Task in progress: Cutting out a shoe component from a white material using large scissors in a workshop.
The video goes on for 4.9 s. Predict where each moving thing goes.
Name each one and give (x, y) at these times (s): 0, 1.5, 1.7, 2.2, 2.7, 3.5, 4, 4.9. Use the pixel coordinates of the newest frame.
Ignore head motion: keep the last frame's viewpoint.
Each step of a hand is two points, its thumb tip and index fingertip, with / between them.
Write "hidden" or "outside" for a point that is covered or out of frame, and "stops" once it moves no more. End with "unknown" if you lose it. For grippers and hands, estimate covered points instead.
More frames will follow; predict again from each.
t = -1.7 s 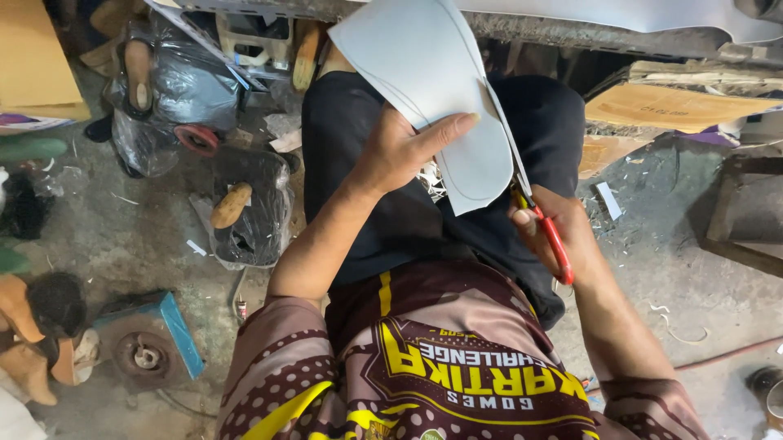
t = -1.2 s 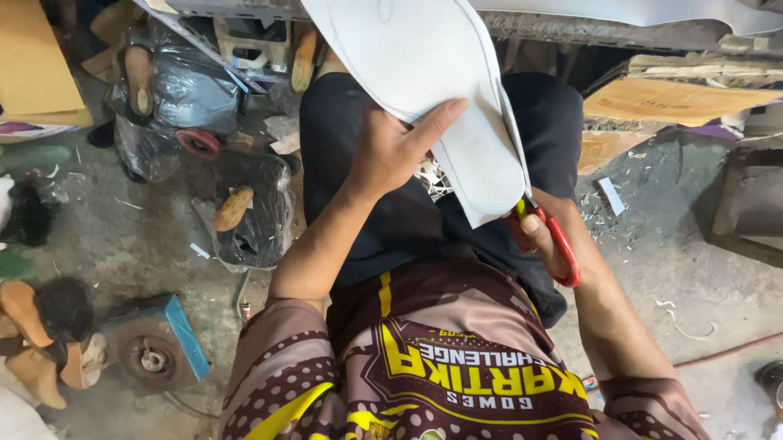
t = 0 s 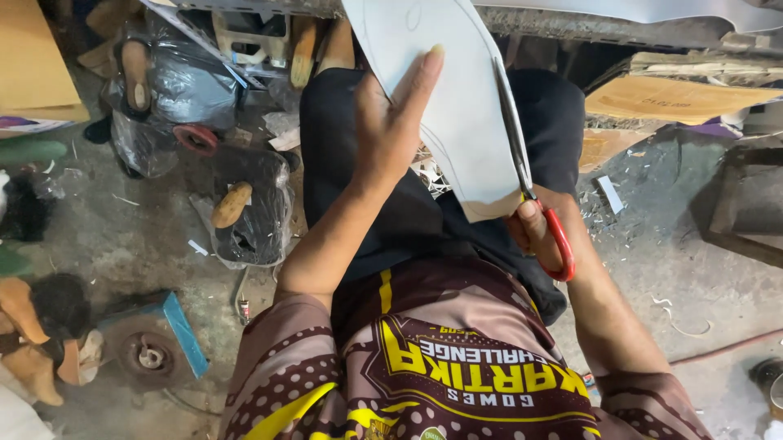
large scissors with red and yellow handles: (527, 189) (526, 172) (527, 170) (532, 173) (534, 178) (528, 168) (529, 163) (539, 180)
white sheet piece with traced insole outline: (455, 92) (461, 148) (466, 157) (457, 161) (441, 181) (456, 98) (443, 103) (412, 94)
left hand: (441, 71)/(438, 83) (477, 117)/(462, 140) (476, 133)/(456, 157) (471, 142)/(443, 164) (454, 165)/(434, 178) (489, 151)/(493, 139) (501, 112)/(492, 141) (473, 142)/(459, 120)
right hand: (524, 201)/(530, 239) (534, 199)/(504, 208) (537, 199)/(503, 205) (537, 197)/(511, 218) (536, 204)/(516, 219) (531, 181)/(498, 199) (537, 184)/(494, 190) (543, 201)/(507, 210)

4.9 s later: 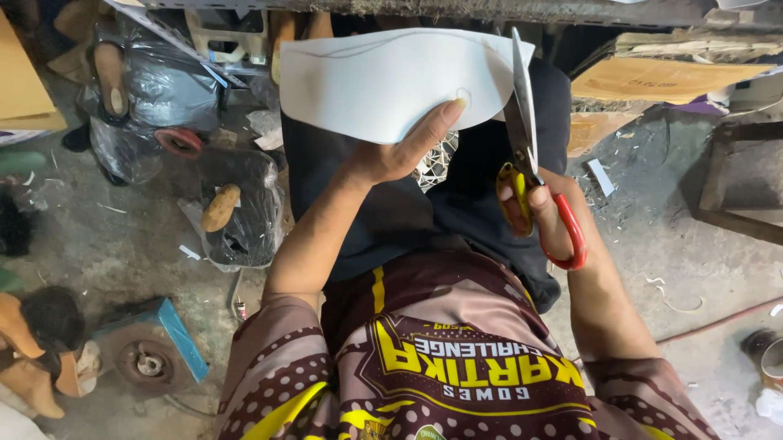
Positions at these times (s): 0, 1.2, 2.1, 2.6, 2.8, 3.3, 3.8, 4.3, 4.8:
large scissors with red and yellow handles: (527, 169) (526, 182) (504, 182) (505, 165) (505, 165) (511, 160) (508, 158) (508, 157) (514, 154)
white sheet piece with traced insole outline: (394, 86) (392, 76) (440, 51) (448, 49) (447, 50) (458, 61) (458, 66) (464, 71) (473, 76)
left hand: (459, 133)/(444, 111) (438, 144)/(461, 104) (390, 18)/outside (404, 16)/outside (400, 16)/outside (428, 28)/outside (441, 43)/(443, 21) (442, 59)/(438, 76) (456, 80)/(450, 95)
right hand: (532, 191)/(497, 201) (532, 204)/(507, 211) (502, 199)/(483, 208) (511, 191)/(481, 189) (511, 187)/(487, 198) (519, 189)/(486, 190) (516, 185)/(486, 192) (510, 174)/(489, 197) (507, 157)/(491, 198)

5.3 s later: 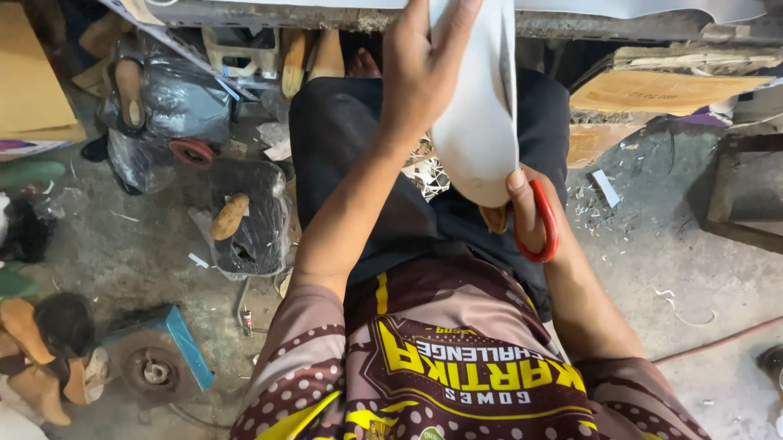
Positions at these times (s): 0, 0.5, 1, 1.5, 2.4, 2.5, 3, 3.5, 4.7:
large scissors with red and yellow handles: (520, 171) (522, 168) (520, 157) (521, 146) (520, 144) (523, 144) (527, 145) (531, 145) (546, 158)
white sheet piece with traced insole outline: (475, 86) (485, 106) (487, 115) (489, 127) (485, 125) (489, 127) (464, 139) (453, 139) (410, 155)
left hand: (472, 7)/outside (478, 37)/(467, 41) (482, 57)/(470, 66) (491, 75)/(468, 96) (494, 59)/(486, 63) (497, 62)/(479, 80) (500, 84)/(497, 80) (496, 88)/(498, 81) (474, 130)/(455, 126)
right hand: (511, 169)/(493, 221) (514, 168)/(495, 196) (514, 164)/(492, 186) (519, 160)/(488, 174) (522, 157)/(494, 175) (525, 156)/(485, 159) (538, 172)/(497, 178) (543, 171)/(510, 184) (555, 187)/(546, 200)

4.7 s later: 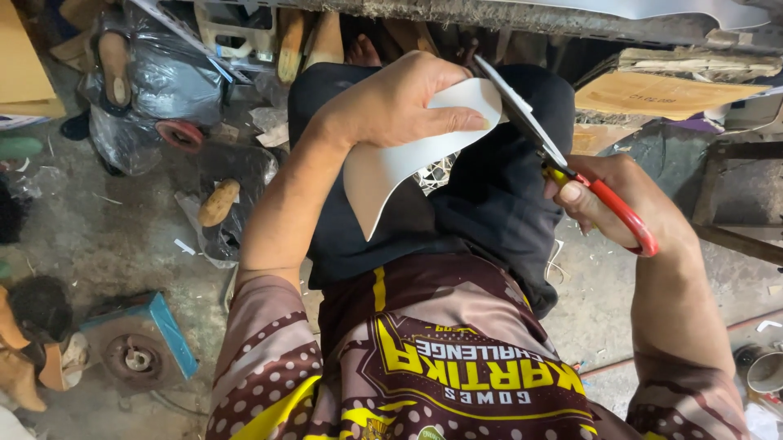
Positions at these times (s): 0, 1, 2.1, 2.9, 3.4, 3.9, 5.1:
large scissors with red and yellow handles: (553, 159) (551, 130) (577, 164) (530, 175) (490, 163) (507, 176) (508, 164)
white sheet piece with traced insole outline: (416, 149) (460, 50) hidden hidden hidden hidden hidden
white sheet piece with traced insole outline: hidden hidden hidden outside (440, 83) outside (441, 32)
left hand: (484, 127)/(464, 121) (477, 23)/(485, 8) outside outside (436, 120)/(425, 129) (424, 33)/(432, 24) (477, 66)/(482, 91)
right hand: (561, 188)/(550, 201) (522, 163)/(533, 148) (566, 180)/(544, 182) (520, 194)/(507, 197) (474, 187)/(470, 190) (502, 201)/(478, 189) (520, 188)/(475, 193)

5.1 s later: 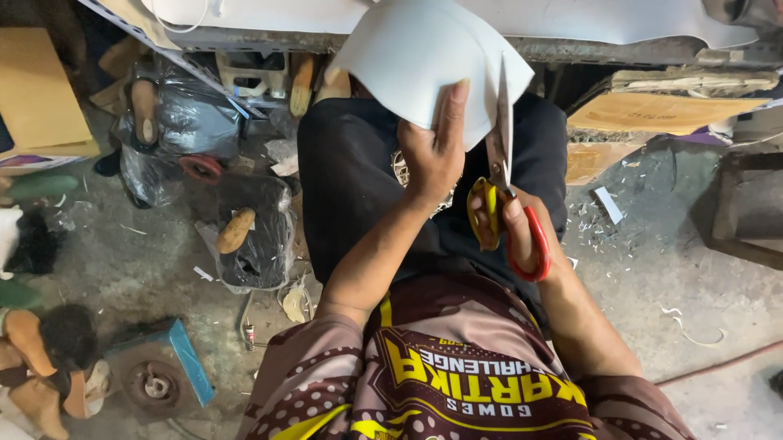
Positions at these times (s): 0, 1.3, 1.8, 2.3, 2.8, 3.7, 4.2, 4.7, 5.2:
large scissors with red and yellow handles: (502, 180) (511, 194) (507, 195) (505, 197) (506, 191) (512, 196) (515, 188) (513, 182) (520, 172)
white sheet piece with traced insole outline: (431, 64) (451, 82) (456, 80) (455, 86) (463, 101) (475, 114) (480, 122) (479, 130) (476, 151)
left hand: (465, 92)/(472, 114) (423, 56)/(423, 30) (443, 60)/(439, 57) (452, 66)/(430, 92) (467, 92)/(437, 116) (470, 63)/(457, 78) (482, 90)/(454, 115) (487, 108)/(461, 132) (488, 123)/(461, 154)
right hand: (512, 202)/(474, 209) (510, 210)/(486, 222) (509, 215)/(481, 224) (504, 213)/(486, 224) (504, 205)/(483, 220) (505, 195)/(493, 238) (507, 192)/(498, 228) (511, 189)/(494, 218) (522, 186)/(495, 213)

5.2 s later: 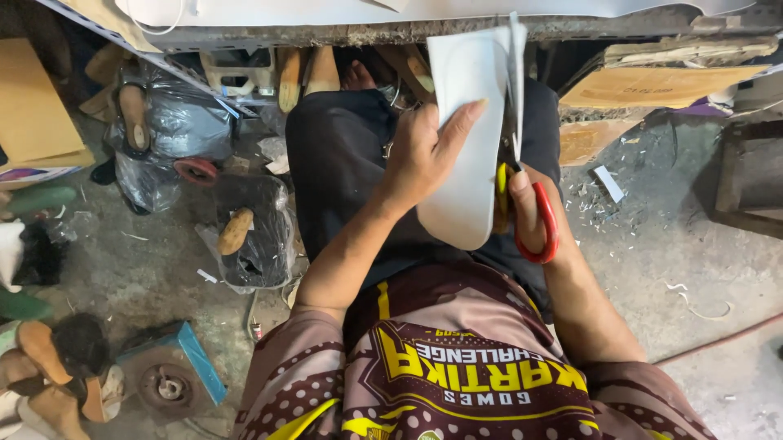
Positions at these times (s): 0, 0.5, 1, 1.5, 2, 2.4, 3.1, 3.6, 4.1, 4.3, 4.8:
large scissors with red and yellow handles: (513, 159) (516, 159) (529, 174) (548, 157) (515, 168) (503, 169) (514, 161) (518, 169) (515, 176) (502, 180) (491, 185)
white sheet piece with traced insole outline: (466, 141) (448, 153) (419, 166) (442, 111) (454, 78) (428, 95) (429, 96) (426, 95) (412, 88) (421, 64) (428, 57)
left hand: (476, 112)/(451, 145) (463, 124)/(422, 152) (439, 140)/(401, 158) (392, 140)/(394, 135) (488, 143)/(492, 126) (490, 96)/(491, 129) (491, 109)/(501, 112) (482, 111)/(491, 134) (469, 123)/(462, 143) (412, 64)/(415, 47) (408, 44)/(413, 33)
right hand: (516, 174)/(490, 202) (520, 177)/(493, 195) (533, 197)/(524, 215) (547, 170)/(523, 196) (519, 179)/(490, 202) (507, 186)/(474, 198) (516, 181)/(481, 190) (521, 195)/(490, 197) (517, 198)/(497, 211) (505, 200)/(479, 206) (492, 203)/(473, 214)

